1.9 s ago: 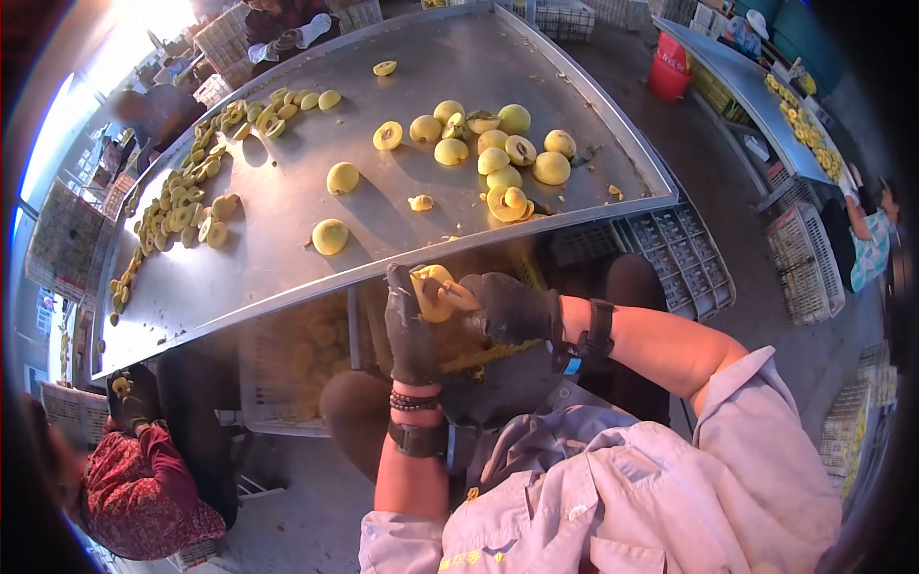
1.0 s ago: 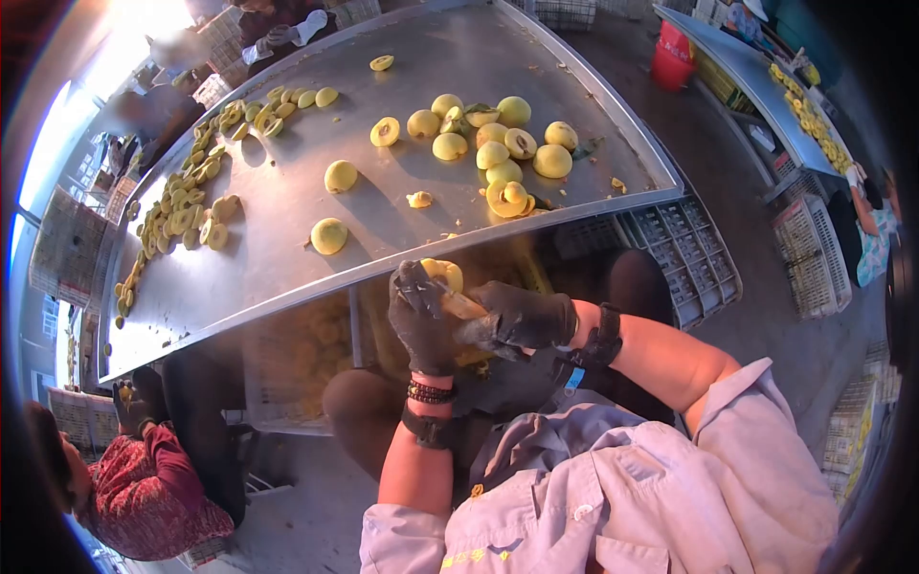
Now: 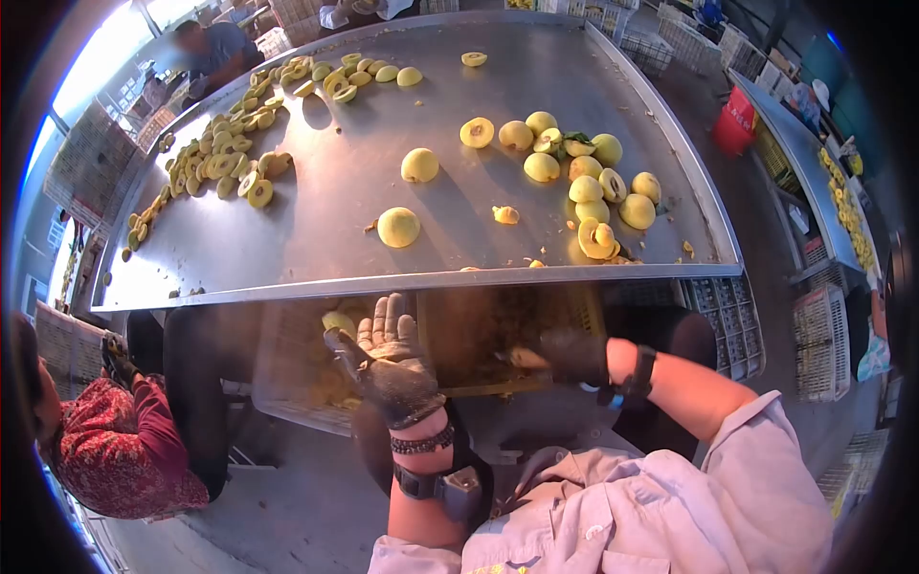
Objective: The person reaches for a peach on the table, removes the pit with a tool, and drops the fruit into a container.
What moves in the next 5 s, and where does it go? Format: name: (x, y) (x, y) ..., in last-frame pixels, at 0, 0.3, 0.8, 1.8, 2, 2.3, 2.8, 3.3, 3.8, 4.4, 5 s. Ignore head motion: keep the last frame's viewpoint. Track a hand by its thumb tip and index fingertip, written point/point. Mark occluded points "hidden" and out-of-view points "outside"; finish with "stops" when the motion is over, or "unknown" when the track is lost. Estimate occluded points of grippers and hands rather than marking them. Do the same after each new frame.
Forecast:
pitting tool with wooden handle: (526, 357) (418, 166) (426, 189) (583, 303) (568, 300) (538, 306) (535, 317) (536, 320) (541, 311) (550, 292) (558, 273)
yellow peach half: (418, 165) (417, 164) (433, 238) (509, 281) (487, 295) (493, 294) (498, 302) (498, 297) (490, 292) (486, 292) (506, 301)
left hand: (328, 332)/(360, 304) (397, 296)/(429, 278) (396, 294)/(403, 272) (532, 305)/(508, 275) (545, 316)/(508, 272) (533, 314)/(492, 269) (516, 310)/(494, 281) (519, 309)/(502, 282) (519, 300)/(495, 273) (520, 295)/(482, 277) (540, 302)/(529, 284)
right hand: (540, 366)/(515, 343) (430, 184)/(423, 161) (442, 221)/(442, 225) (570, 306)/(557, 312) (560, 323)/(561, 302) (549, 326)/(547, 301) (548, 343)/(538, 312) (555, 353)/(546, 322) (562, 339)/(553, 316) (549, 314)/(547, 285) (547, 301)/(550, 274)

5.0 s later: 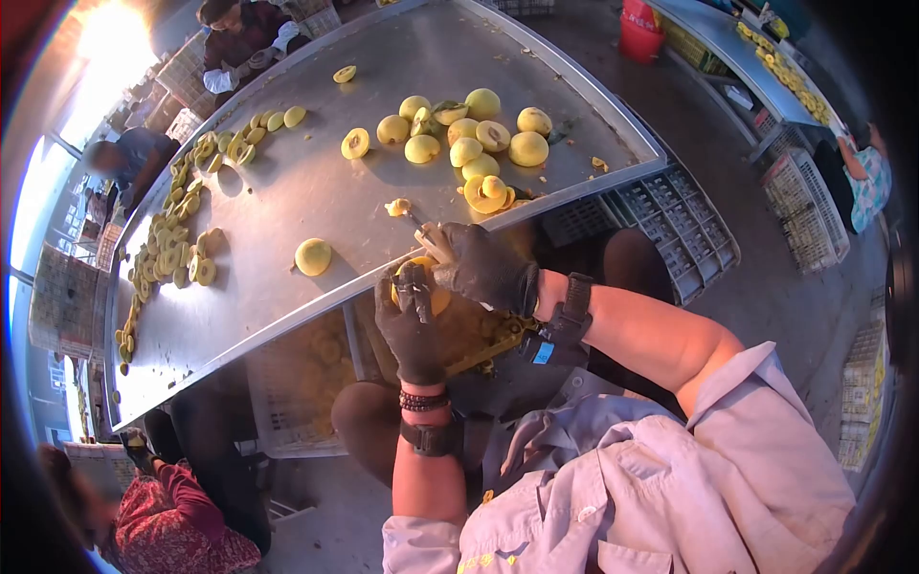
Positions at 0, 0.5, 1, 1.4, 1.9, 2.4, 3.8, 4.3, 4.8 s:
pitting tool with wooden handle: (435, 244) (411, 239) (386, 248) (395, 229) (458, 281) (441, 294) (455, 302) (451, 311) (471, 309)
yellow peach half: (418, 286) (409, 281) (392, 283) (399, 279) (419, 290) (425, 296) (429, 283) (422, 288) (450, 286)
left hand: (424, 278)/(411, 265) (409, 281)/(401, 264) (395, 289)/(380, 272) (404, 287)/(383, 270) (411, 285)/(400, 270) (421, 289)/(401, 270) (414, 281)/(401, 268) (414, 287)/(406, 276) (431, 278)/(438, 275)
right hand: (432, 274)/(429, 248) (425, 276)/(416, 240) (407, 281)/(397, 245) (406, 281)/(390, 247) (468, 298)/(471, 276) (460, 311)/(454, 295) (452, 330)/(451, 317) (454, 335)/(445, 316) (474, 335)/(468, 334)

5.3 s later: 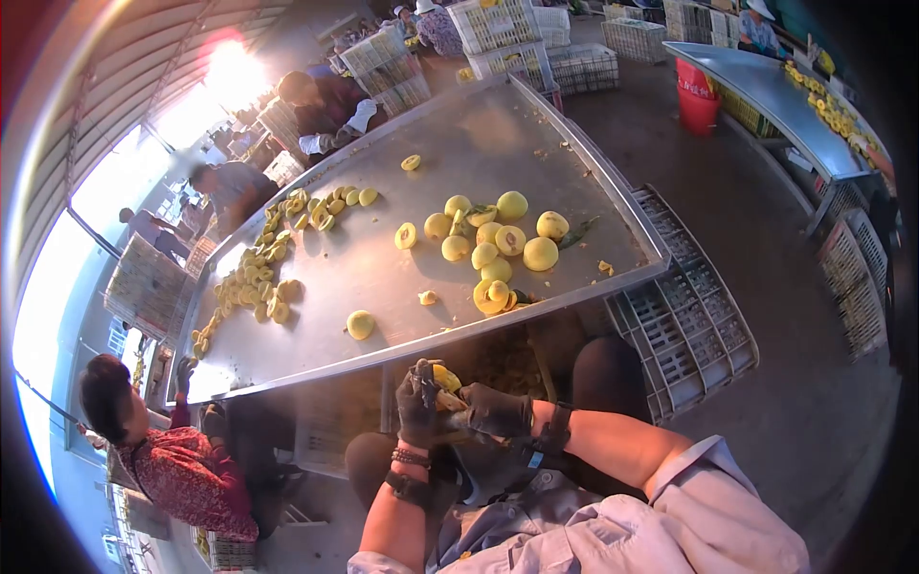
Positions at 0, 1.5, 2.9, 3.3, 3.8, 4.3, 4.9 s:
pitting tool with wooden handle: (451, 402) (455, 366) (330, 322) (311, 318) (343, 331) (359, 350) (414, 321)
yellow peach half: (444, 379) (323, 401) hidden hidden hidden hidden hidden
yellow peach half: (360, 324) (360, 324) (325, 351) (331, 349) (335, 338) (348, 359) (417, 345)
left hand: (432, 371)/(441, 367) (306, 400)/(321, 388) (325, 380)/(337, 374) (323, 383)/(333, 375) (315, 381)/(321, 373) (363, 371)/(327, 358) (432, 359)/(403, 328)
right hand: (449, 420)/(451, 422) (447, 386)/(452, 397) (337, 337)/(332, 320) (312, 336)/(320, 323) (324, 337)/(334, 331) (357, 366)/(361, 351) (411, 343)/(425, 341)

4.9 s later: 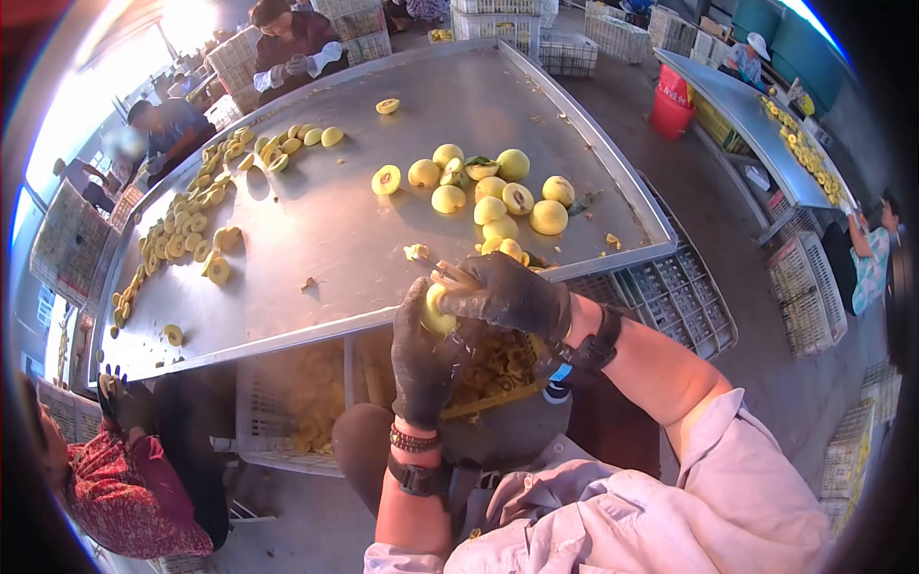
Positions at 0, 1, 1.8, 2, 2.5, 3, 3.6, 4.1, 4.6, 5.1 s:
pitting tool with wooden handle: (448, 274) (476, 310) (478, 333) (475, 337) (482, 344) (483, 342) (482, 352) (463, 364) (491, 384) (502, 233)
yellow peach half: (438, 307) (440, 313) (452, 327) (448, 328) (463, 331) (464, 324) (466, 328) (449, 338) (289, 361) hidden
left hand: (467, 324)/(431, 283) (454, 326)/(417, 293) (430, 321)/(422, 305) (431, 317)/(421, 301) (445, 311)/(440, 298) (451, 315)/(448, 305) (456, 318)/(452, 313) (446, 334)/(437, 327) (279, 370)/(294, 348) (382, 320)/(388, 305)
right hand: (447, 303)/(457, 301) (487, 329)/(483, 307) (489, 361)/(484, 332) (487, 363)/(483, 337) (491, 364)/(485, 344) (488, 364)/(486, 345) (477, 373)/(477, 367) (457, 381)/(466, 388) (473, 387)/(470, 380) (503, 263)/(506, 242)

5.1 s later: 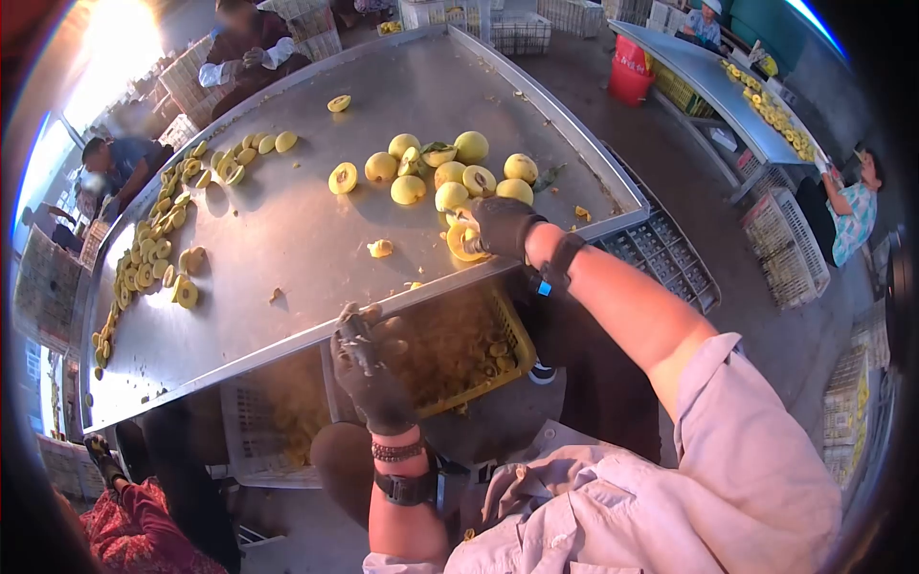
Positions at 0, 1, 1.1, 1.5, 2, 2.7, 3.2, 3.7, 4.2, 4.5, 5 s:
pitting tool with wooden handle: (465, 218) (406, 304) (407, 308) (410, 316) (424, 338) (438, 241) (406, 223) (413, 324) (421, 341) (435, 348) (441, 334)
yellow peach half: (465, 241) (374, 307) (379, 310) (380, 313) (395, 316) (273, 409) hidden hidden hidden hidden hidden
yellow peach half: (451, 197) (451, 197) (451, 197) (451, 197) (451, 197) (451, 197) (396, 255) (380, 333) (392, 332) (408, 326) (351, 355)
left hand: (349, 325)/(354, 308) (391, 312)/(342, 289) (400, 315)/(345, 291) (364, 320)/(350, 302) (399, 321)/(365, 300) (291, 363)/(319, 341) (361, 324)/(354, 303) (383, 332)/(373, 298) (382, 333)/(368, 314) (389, 324)/(385, 311) (314, 360)/(342, 336)
right hand: (470, 249)/(471, 226) (424, 312)/(414, 287) (425, 322)/(417, 300) (429, 323)/(421, 312) (433, 367)/(429, 357) (456, 255)/(447, 242) (398, 238)/(389, 228) (422, 346)/(415, 310) (435, 365)/(427, 335) (440, 377)/(428, 357) (447, 388)/(443, 382)

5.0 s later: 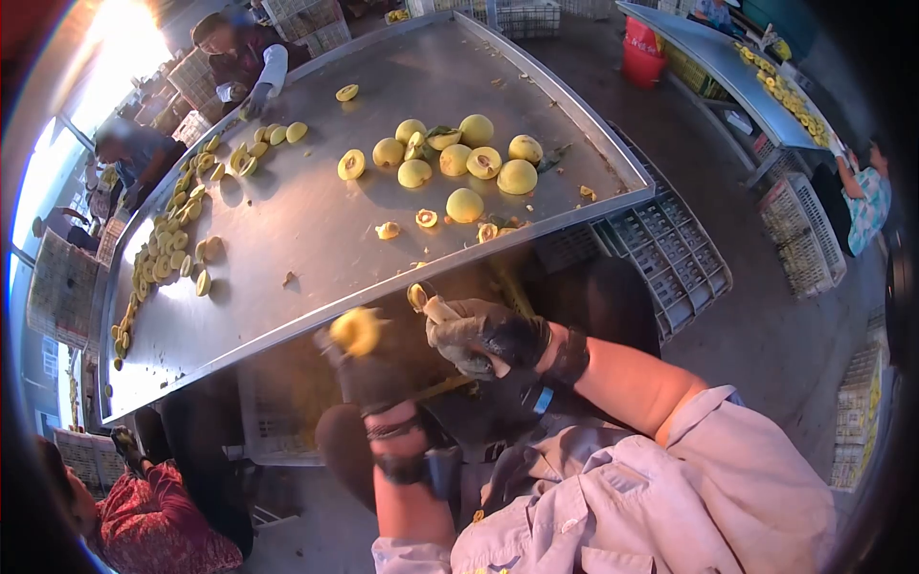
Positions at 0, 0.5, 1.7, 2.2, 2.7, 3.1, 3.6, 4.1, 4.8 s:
pitting tool with wooden handle: (439, 310) (452, 196) (419, 309) (419, 305) (417, 302) (416, 308) (428, 311) (432, 323) (506, 176)
yellow peach half: (464, 205) (458, 208) (387, 303) (392, 295) (393, 294) (395, 302) (399, 300) (415, 299) hidden
left hand: (319, 336)/(347, 314) (340, 312)/(362, 294) (373, 310)/(372, 287) (405, 303)/(379, 285) (402, 307)/(367, 292) (405, 310)/(369, 298) (395, 307)/(377, 292) (401, 297)/(407, 289) (333, 315)/(362, 297)
right hand: (443, 363)/(442, 358) (461, 214)/(456, 196) (429, 335)/(422, 308) (434, 331)/(427, 305) (433, 320)/(423, 302) (435, 321)/(428, 309) (433, 332)/(429, 319) (434, 346)/(438, 352) (507, 178)/(510, 169)

